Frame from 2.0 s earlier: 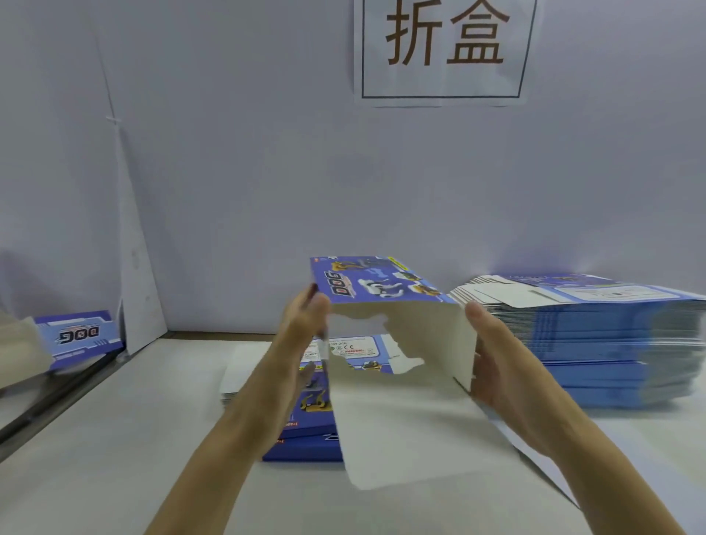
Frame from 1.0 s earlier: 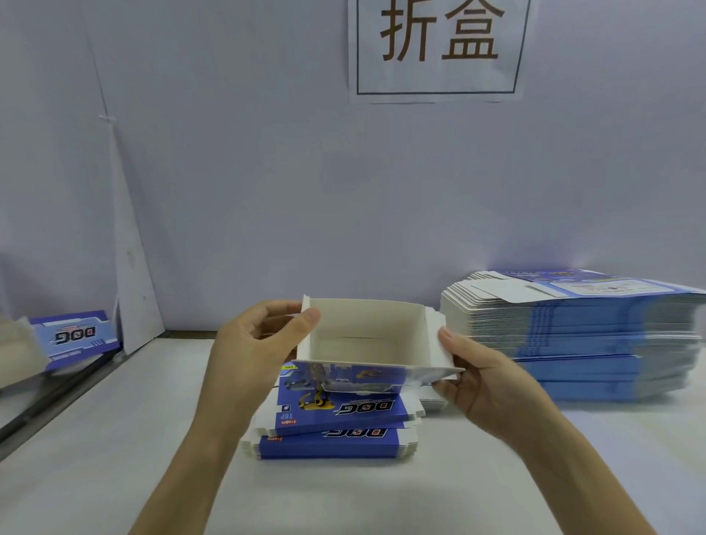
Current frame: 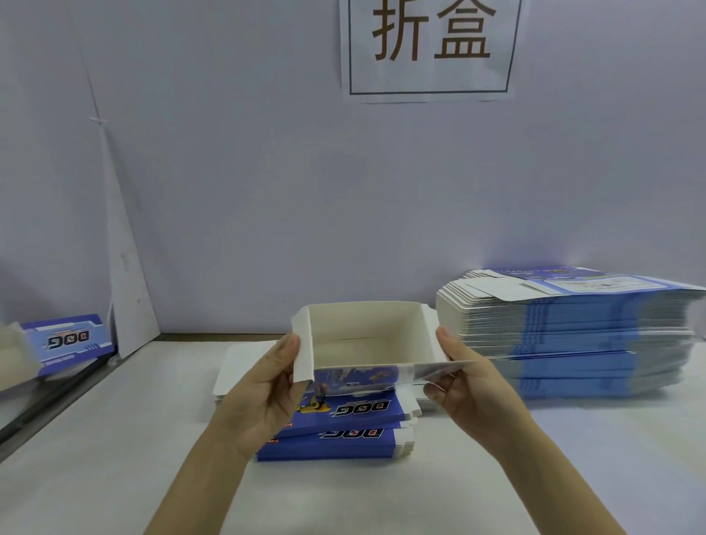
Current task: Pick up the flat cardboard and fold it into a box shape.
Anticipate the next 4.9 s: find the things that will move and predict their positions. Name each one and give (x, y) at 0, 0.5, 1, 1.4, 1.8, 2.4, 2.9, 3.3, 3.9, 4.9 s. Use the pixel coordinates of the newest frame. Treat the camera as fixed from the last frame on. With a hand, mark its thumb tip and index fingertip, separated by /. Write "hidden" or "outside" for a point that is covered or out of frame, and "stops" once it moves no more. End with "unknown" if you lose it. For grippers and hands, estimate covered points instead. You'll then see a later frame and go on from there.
blue DOG toy cardboard box: (366, 347) (361, 351) (355, 355) (362, 350) (369, 344) (351, 348) (360, 361) (365, 366) (339, 342) (368, 316)

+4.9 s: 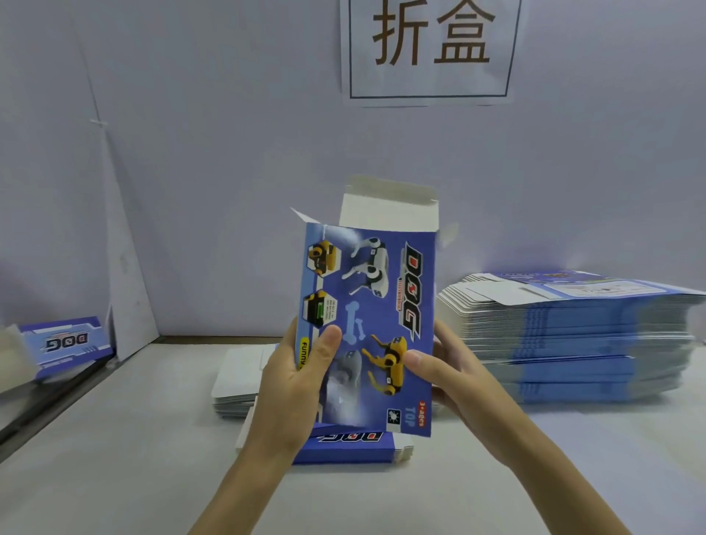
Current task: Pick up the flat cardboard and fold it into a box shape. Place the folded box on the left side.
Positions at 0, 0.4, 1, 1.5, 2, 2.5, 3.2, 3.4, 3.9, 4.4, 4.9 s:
blue DOG toy cardboard box: (367, 320) (384, 318) (362, 273) (363, 291) (245, 244) outside hidden hidden hidden hidden hidden
blue DOG toy cardboard box: (245, 373) (245, 373) (245, 373) (245, 373) (245, 373) (245, 373) (320, 394) (323, 390) (327, 360) (361, 297) (371, 341)
left hand: (334, 331)/(340, 320) (348, 343)/(331, 299) (337, 363)/(332, 307) (354, 352)/(354, 320) (196, 309)/(210, 302) (307, 364)/(292, 317) (339, 427)/(332, 406) (334, 414)/(332, 401) (320, 379)/(328, 370) (287, 296)/(258, 243) (404, 366)/(394, 342)
right hand: (403, 357)/(397, 318) (388, 348)/(430, 309) (413, 324)/(422, 289) (399, 335)/(400, 298) (406, 341)/(396, 306) (384, 369)/(366, 362) (402, 367)/(389, 357) (409, 364)/(396, 352) (436, 346)/(430, 322) (431, 324)/(428, 281) (404, 325)/(411, 286)

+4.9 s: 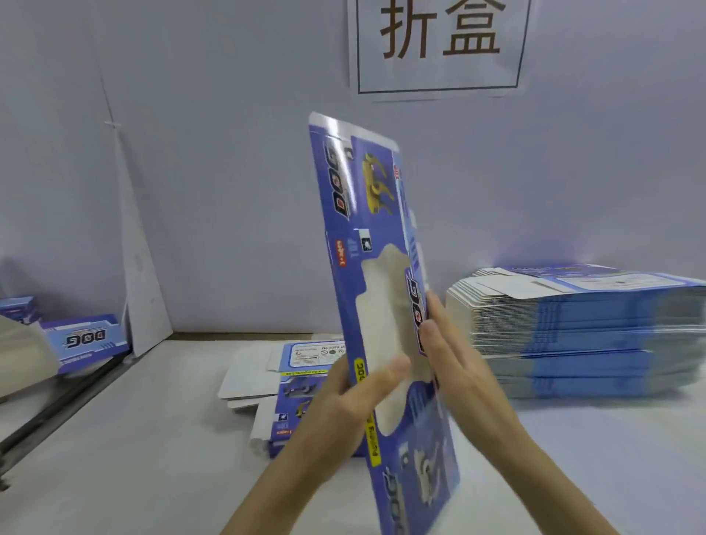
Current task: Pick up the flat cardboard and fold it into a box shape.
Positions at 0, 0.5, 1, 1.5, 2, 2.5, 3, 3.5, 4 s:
blue DOG toy cardboard box: (386, 331) (378, 328) (384, 297) (373, 322) (386, 282) (370, 299) (357, 282) (297, 333) (374, 338)
left hand: (416, 359)/(405, 335) (340, 341)/(344, 329) (322, 311)/(322, 290) (321, 310)/(320, 300) (429, 374)/(373, 273) (387, 344)/(359, 305) (337, 318)/(328, 318) (362, 339)/(358, 268) (319, 296)/(311, 281)
right hand: (416, 318)/(422, 280) (431, 345)/(422, 328) (435, 321)/(433, 302) (432, 332)/(420, 317) (380, 354)/(386, 298) (419, 338)/(403, 298) (438, 323)/(437, 301) (422, 336)/(414, 331) (432, 308)/(433, 281)

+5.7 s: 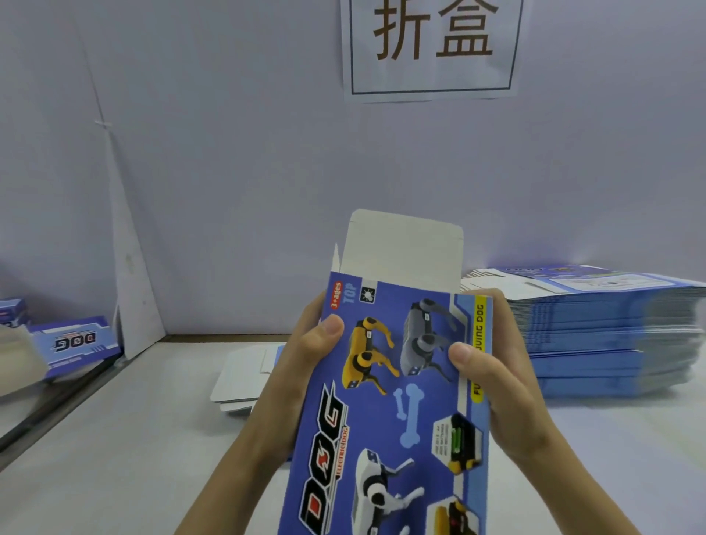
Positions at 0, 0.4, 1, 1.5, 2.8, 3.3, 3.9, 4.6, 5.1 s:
blue DOG toy cardboard box: hidden (390, 403) (404, 404) (398, 415) (401, 317) (403, 315) (397, 347) (402, 348) (375, 334)

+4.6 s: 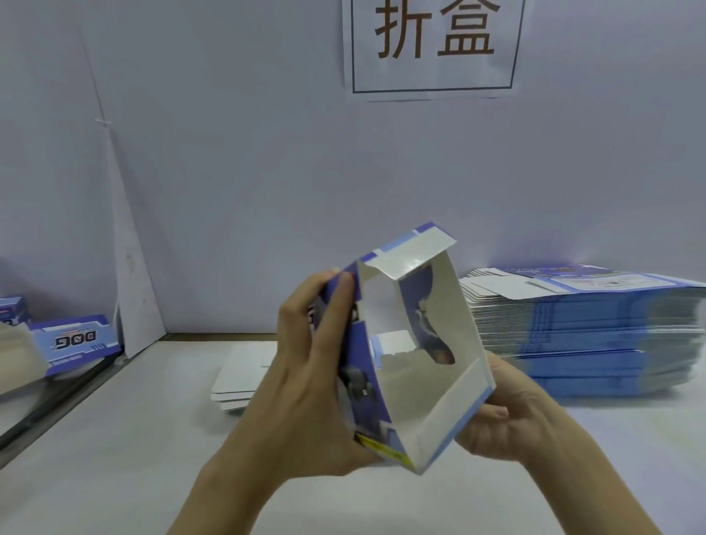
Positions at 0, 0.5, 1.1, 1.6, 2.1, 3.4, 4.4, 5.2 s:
blue DOG toy cardboard box: (403, 347) (376, 333) (362, 328) (357, 338) (358, 340) (344, 360) (326, 322) (395, 299)
left hand: (420, 417)/(348, 256) (387, 429)/(354, 266) (380, 411)/(343, 257) (372, 402)/(343, 261) (371, 412)/(344, 259) (415, 423)/(366, 283) (394, 365)/(323, 252) (356, 312)/(340, 250)
right hand: (447, 373)/(439, 365) (503, 285)/(501, 273) (554, 266)/(512, 250) (506, 281)/(477, 286) (503, 284)/(473, 272) (400, 337)/(392, 273) (387, 364)/(378, 291) (388, 368)/(462, 240)

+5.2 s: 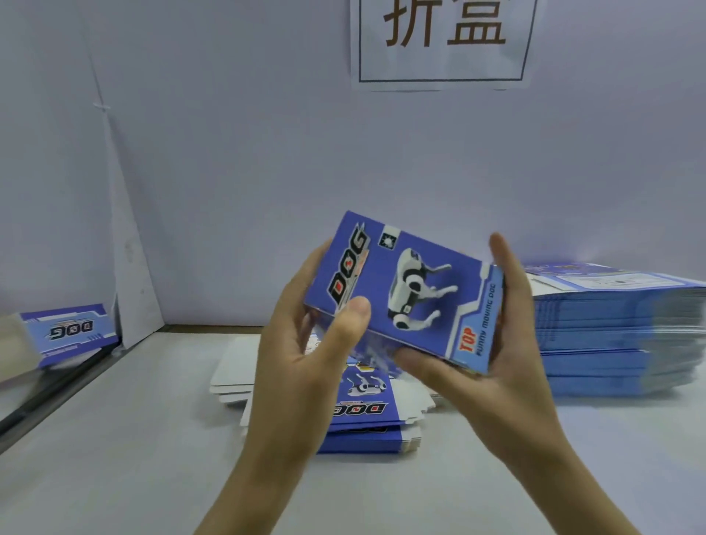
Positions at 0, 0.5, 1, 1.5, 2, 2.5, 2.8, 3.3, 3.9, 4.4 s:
blue DOG toy cardboard box: (403, 292) (407, 294) (410, 289) (374, 294) (360, 356) (412, 384) (386, 372) (400, 368) (401, 368) (394, 366)
left hand: (362, 305)/(346, 240) (402, 352)/(341, 223) (387, 322)/(342, 218) (371, 329)/(343, 259) (350, 338)/(334, 300) (340, 321)/(325, 341) (325, 306)/(319, 311) (364, 300)/(337, 339) (359, 317)/(348, 347) (356, 317)/(347, 342)
right hand: (395, 363)/(473, 232) (402, 388)/(470, 238) (407, 361)/(474, 258) (440, 330)/(419, 296) (402, 356)/(409, 313) (415, 347)/(436, 287) (420, 366)/(405, 306) (456, 306)/(433, 319) (471, 316)/(455, 304) (450, 326)/(474, 291)

